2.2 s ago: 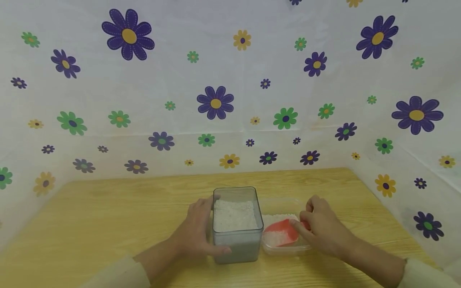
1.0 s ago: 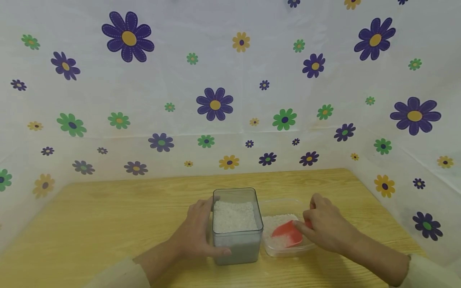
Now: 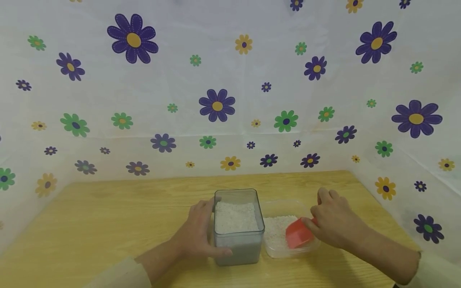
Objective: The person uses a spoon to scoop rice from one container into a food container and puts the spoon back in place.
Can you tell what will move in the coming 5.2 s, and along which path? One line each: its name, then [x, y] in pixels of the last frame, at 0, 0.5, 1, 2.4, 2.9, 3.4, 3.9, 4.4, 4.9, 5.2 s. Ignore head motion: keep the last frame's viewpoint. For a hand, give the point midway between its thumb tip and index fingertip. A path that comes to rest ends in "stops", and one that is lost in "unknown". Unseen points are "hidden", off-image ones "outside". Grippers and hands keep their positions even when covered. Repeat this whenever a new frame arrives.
red plastic scoop: [300, 232] [298, 222] [271, 191] [240, 213] [258, 195] [296, 200] [309, 225] [307, 226] [312, 224] [317, 224]
right hand: [299, 218] [299, 207] [280, 182] [249, 200] [266, 189] [302, 193] [312, 212] [308, 213] [315, 212] [319, 211]

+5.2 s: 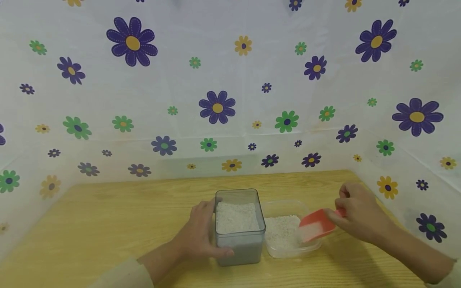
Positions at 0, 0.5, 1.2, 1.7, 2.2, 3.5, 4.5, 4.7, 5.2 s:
red plastic scoop: [319, 225] [322, 218] [254, 204] [244, 214] [246, 217] [284, 198] [304, 219] [306, 218] [307, 211]
right hand: [321, 212] [323, 206] [262, 190] [246, 197] [249, 203] [290, 191] [304, 209] [308, 208] [309, 198]

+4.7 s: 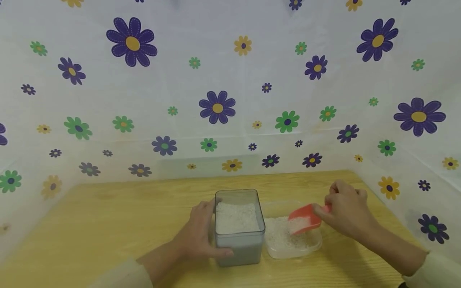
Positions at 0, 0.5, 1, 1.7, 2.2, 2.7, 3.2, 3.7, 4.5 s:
red plastic scoop: [306, 218] [307, 212] [266, 193] [233, 219] [237, 218] [239, 218] [243, 214] [252, 202] [288, 198]
right hand: [308, 208] [309, 199] [276, 183] [238, 207] [242, 208] [248, 206] [252, 202] [261, 197] [294, 194]

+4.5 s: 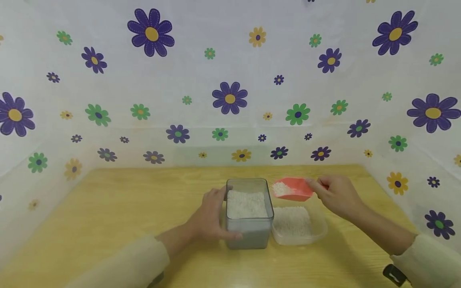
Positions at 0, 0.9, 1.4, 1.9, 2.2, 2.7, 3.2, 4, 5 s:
red plastic scoop: [295, 189] [290, 206] [288, 209] [289, 210] [293, 208] [299, 206] [305, 204] [278, 182] [252, 205]
right hand: [301, 185] [292, 198] [288, 201] [292, 199] [295, 198] [301, 196] [304, 192] [285, 172] [252, 191]

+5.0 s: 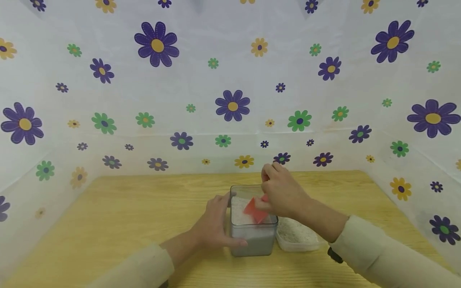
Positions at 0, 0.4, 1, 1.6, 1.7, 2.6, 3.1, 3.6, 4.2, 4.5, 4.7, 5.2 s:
red plastic scoop: [256, 210] [254, 212] [254, 210] [259, 203] [261, 200] [301, 193] [299, 215] [294, 223] [296, 224] [300, 223] [305, 221] [310, 218]
right hand: [256, 196] [254, 200] [254, 199] [263, 192] [266, 190] [307, 187] [304, 208] [295, 214] [296, 213] [301, 212] [304, 210] [308, 206]

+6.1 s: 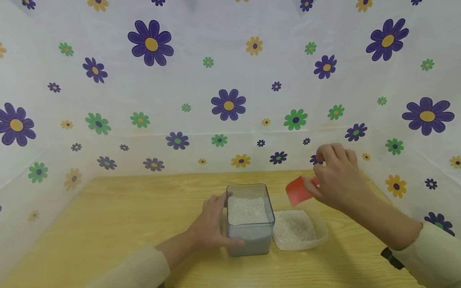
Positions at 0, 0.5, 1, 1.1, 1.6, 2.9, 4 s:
red plastic scoop: [300, 190] [269, 190] [252, 209] [250, 212] [248, 215] [248, 212] [256, 205]
right hand: [304, 179] [276, 177] [255, 194] [253, 197] [249, 204] [250, 201] [262, 197]

